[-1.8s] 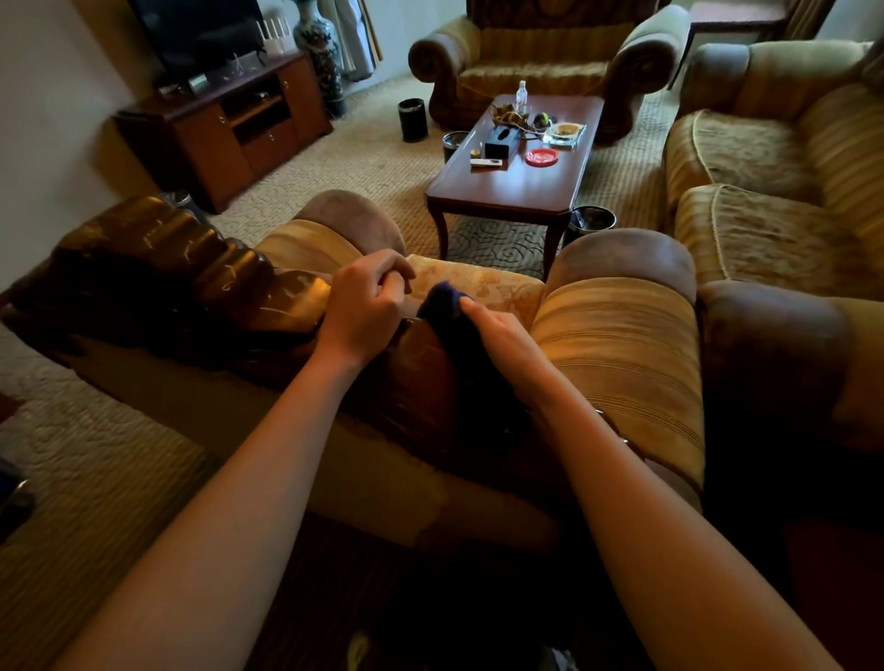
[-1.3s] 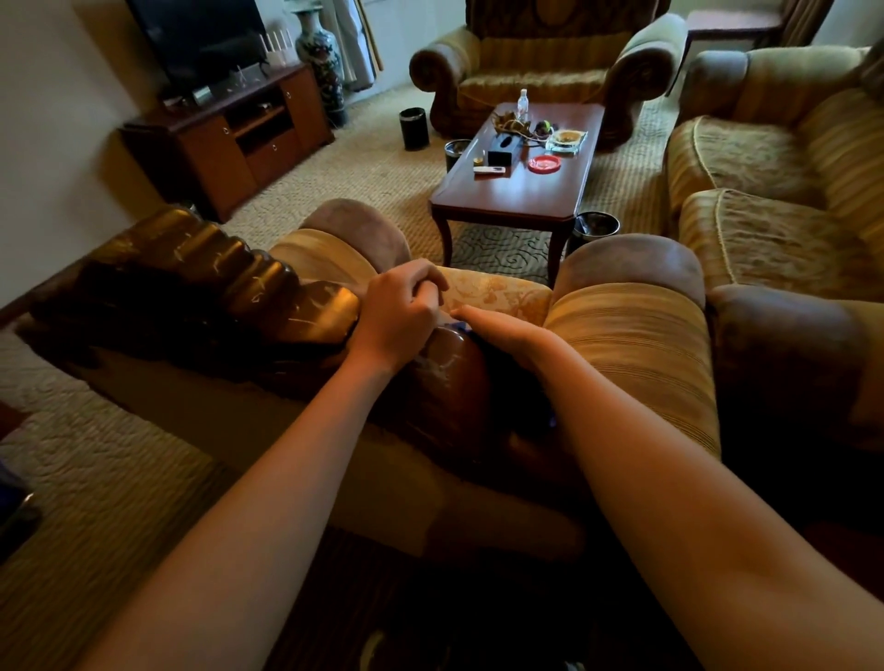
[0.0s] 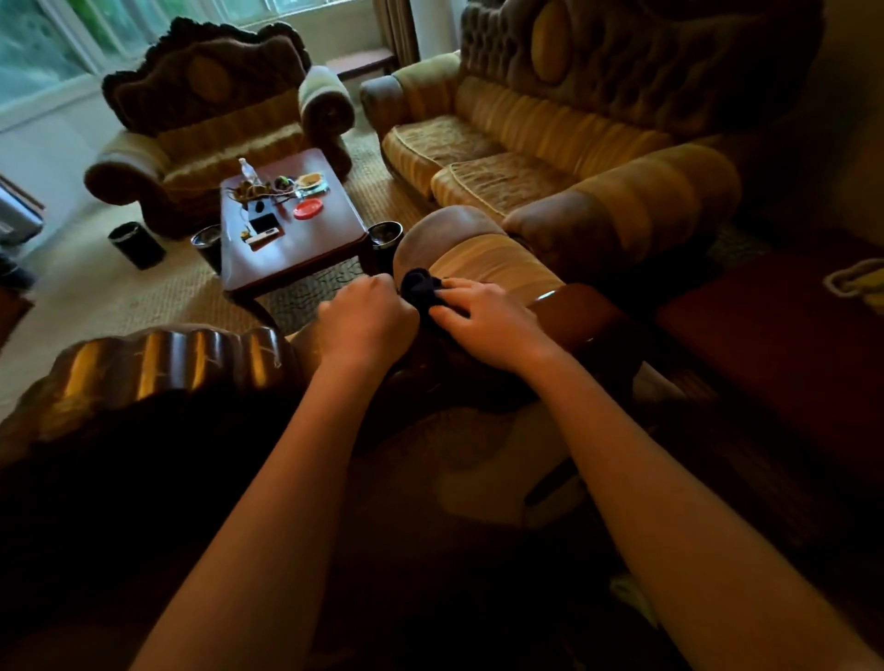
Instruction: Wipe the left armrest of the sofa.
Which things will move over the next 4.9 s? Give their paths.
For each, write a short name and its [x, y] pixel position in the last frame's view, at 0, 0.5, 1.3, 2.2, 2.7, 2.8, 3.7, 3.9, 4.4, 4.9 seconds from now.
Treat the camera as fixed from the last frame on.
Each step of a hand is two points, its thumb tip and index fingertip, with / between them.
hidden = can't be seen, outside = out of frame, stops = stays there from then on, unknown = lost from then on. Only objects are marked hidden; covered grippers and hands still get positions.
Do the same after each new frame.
dark blue cleaning cloth: [425, 296] [431, 277] [411, 283] [490, 288] [517, 349] [542, 358] [543, 387] [550, 381] [417, 362] [384, 299]
left hand: [393, 295]/[390, 298] [397, 292]/[392, 292] [396, 282]/[396, 293] [402, 287]/[399, 291] [430, 293]/[422, 283] [430, 303]/[428, 272] [443, 317]/[440, 266] [443, 311]/[440, 268] [390, 292]/[386, 269] [302, 314]/[294, 315]
right hand: [427, 306]/[419, 298] [435, 287]/[431, 298] [410, 282]/[425, 303] [497, 299]/[502, 325] [507, 363]/[527, 337] [525, 376]/[534, 355] [531, 389]/[555, 378] [533, 387]/[554, 380] [403, 389]/[410, 349] [394, 310]/[390, 321]

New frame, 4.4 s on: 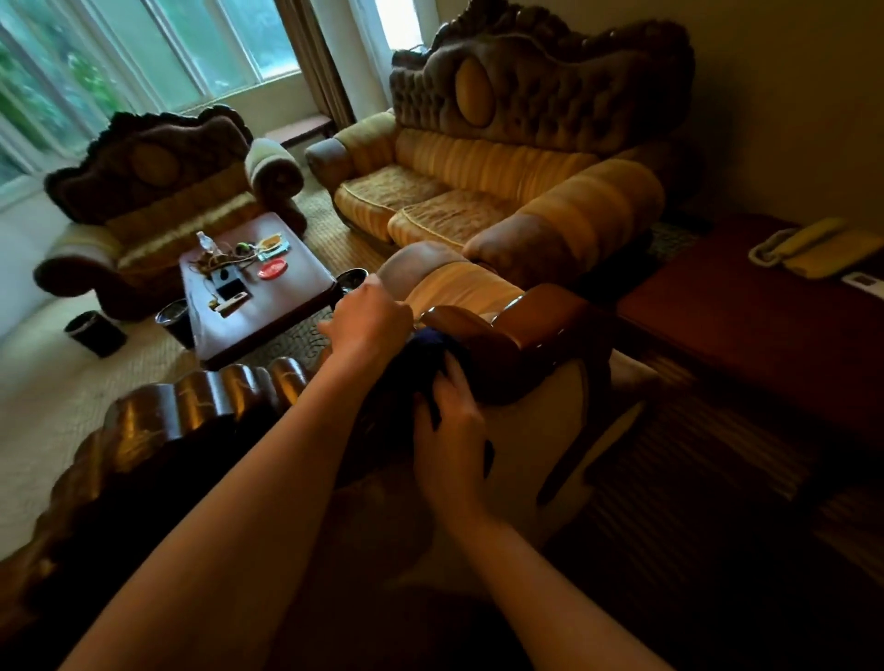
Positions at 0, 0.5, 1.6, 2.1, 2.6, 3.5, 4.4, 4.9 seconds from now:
dark blue cleaning cloth: [425, 362] [386, 315] [380, 353] [366, 352] [382, 342] [361, 350] [372, 320] [383, 334]
left hand: [390, 310]/[381, 293] [317, 339]/[309, 342] [313, 342]/[310, 334] [293, 341]/[289, 320] [277, 346]/[271, 337] [360, 344]/[337, 365] [361, 333]/[342, 358] [362, 330]/[341, 360]
right hand: [417, 388]/[417, 353] [397, 322]/[393, 334] [390, 355]/[364, 331] [308, 337]/[321, 356] [316, 335]/[326, 354] [336, 339]/[336, 365] [354, 323]/[380, 322] [355, 339]/[379, 336]

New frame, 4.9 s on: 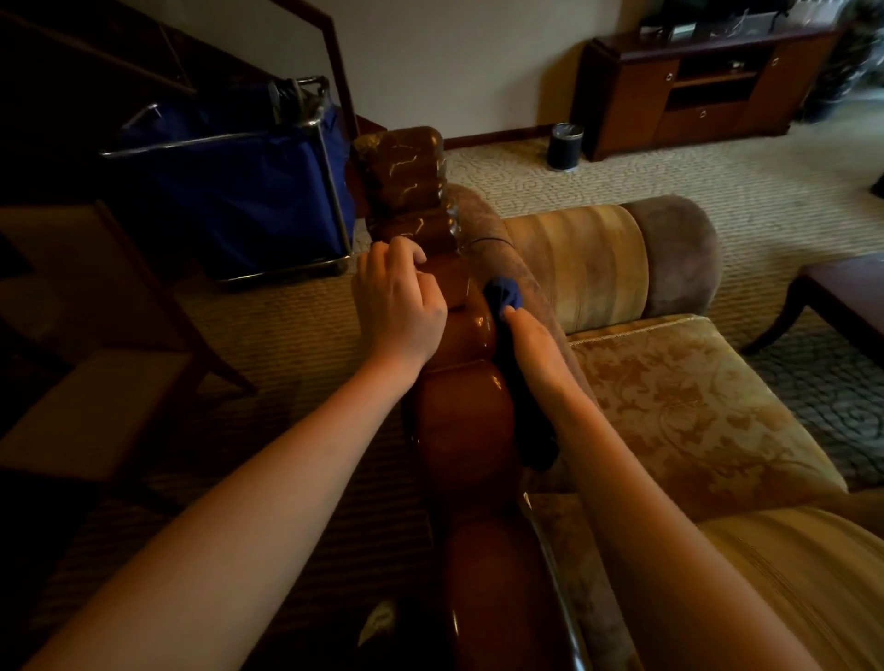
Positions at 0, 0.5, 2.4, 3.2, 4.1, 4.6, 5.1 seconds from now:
dark blue cleaning cloth: [511, 339] [477, 312] hidden [445, 256] [382, 295] [422, 353] [385, 300]
left hand: [417, 268]/[421, 263] [414, 269]/[427, 262] [487, 196]/[492, 208] [459, 190]/[494, 205] [437, 196]/[478, 214] [435, 199]/[477, 218] [437, 187]/[471, 209]
right hand: [504, 306]/[495, 327] [480, 270]/[468, 277] [487, 238]/[499, 259] [434, 238]/[474, 251] [386, 285]/[385, 299] [385, 378]/[410, 404] [380, 291]/[393, 309]

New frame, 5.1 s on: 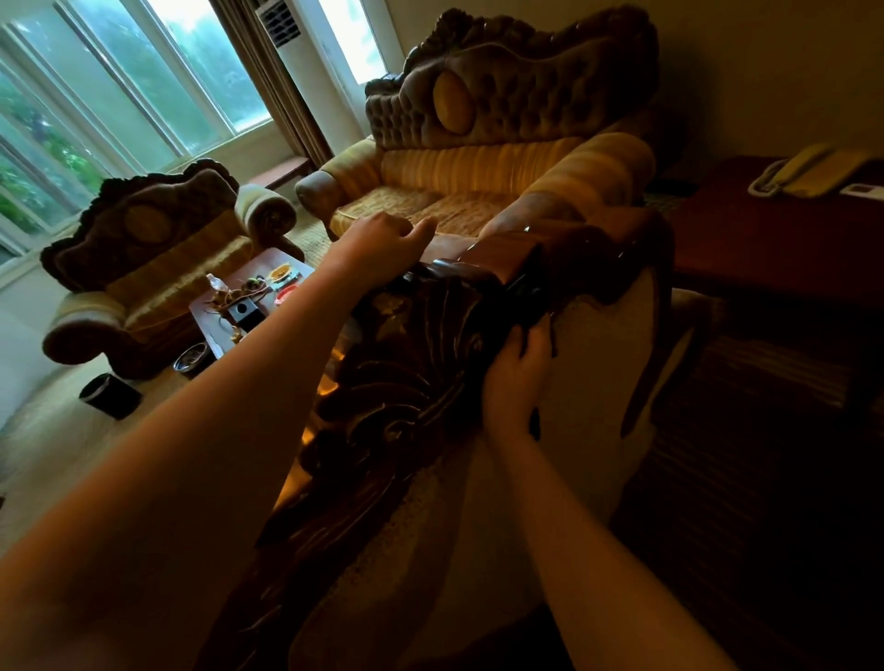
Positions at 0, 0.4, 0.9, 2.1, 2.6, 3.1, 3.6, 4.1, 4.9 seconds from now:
dark blue cleaning cloth: [525, 307] [468, 307] [421, 270] [384, 274] [389, 277] [391, 296] [383, 323] [369, 300] [369, 315]
left hand: [436, 216]/[417, 253] [428, 208]/[418, 241] [372, 202]/[378, 231] [293, 227]/[340, 237] [307, 206]/[326, 245] [252, 255]/[284, 291] [282, 264]/[283, 316] [275, 277]/[293, 308] [273, 272]/[289, 315]
right hand: [517, 325]/[528, 299] [459, 334]/[471, 300] [430, 267]/[410, 273] [341, 268]/[361, 286] [354, 264]/[385, 278] [315, 278]/[301, 304] [327, 327]/[329, 336] [313, 295]/[323, 293] [340, 302]/[321, 318]

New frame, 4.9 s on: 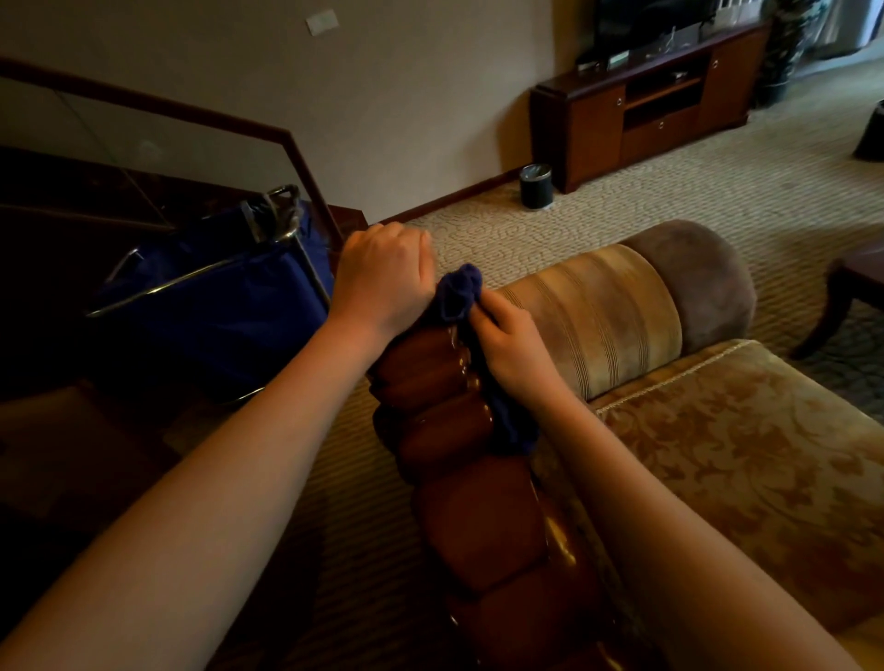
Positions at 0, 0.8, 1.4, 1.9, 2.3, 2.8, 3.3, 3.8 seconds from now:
dark blue cleaning cloth: [474, 339] [486, 355] [484, 332] [380, 280] [457, 327] [375, 338] [464, 300] [413, 315]
left hand: [420, 232]/[412, 261] [423, 231]/[414, 260] [450, 261]/[444, 293] [443, 227]/[434, 255] [418, 238]/[397, 261] [392, 237]/[421, 275] [467, 278]/[477, 294] [463, 280]/[478, 294]
right hand: [463, 304]/[445, 290] [480, 335]/[457, 335] [467, 335]/[455, 337] [368, 259]/[372, 253] [382, 262]/[404, 257] [358, 278]/[370, 256] [441, 257]/[458, 272] [432, 247]/[447, 278]

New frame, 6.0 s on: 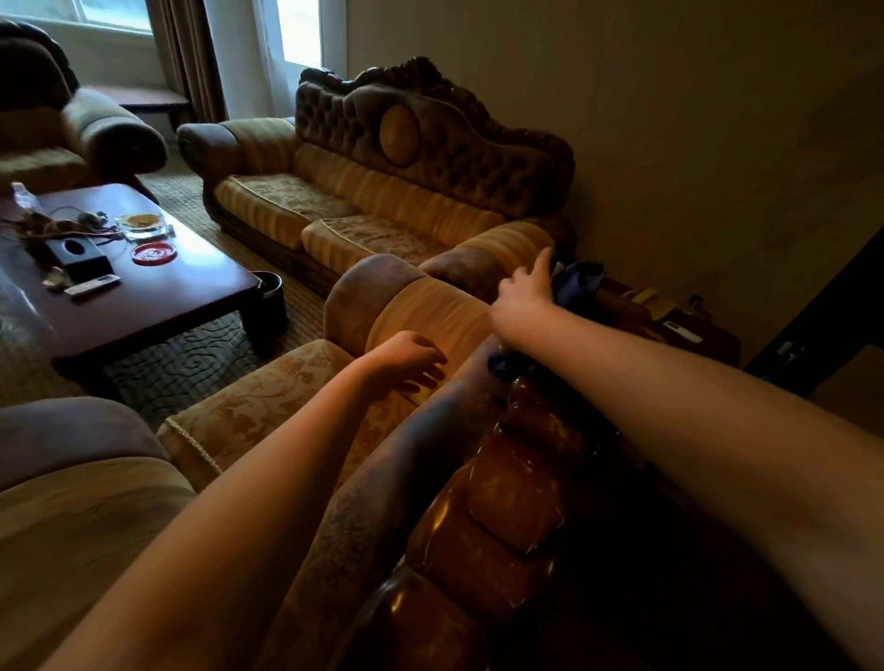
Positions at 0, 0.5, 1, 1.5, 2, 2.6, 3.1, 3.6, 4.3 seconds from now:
dark blue cleaning cloth: [564, 297] [534, 340] [502, 388] [621, 351] [634, 367] [634, 424] [614, 411] [633, 389] [606, 421]
left hand: [441, 353]/[449, 360] [426, 356]/[434, 364] [486, 305]/[485, 313] [590, 320]/[573, 324] [596, 322]/[574, 294] [588, 326]/[570, 304] [591, 328]/[571, 305] [585, 329]/[565, 304] [579, 328]/[560, 324]

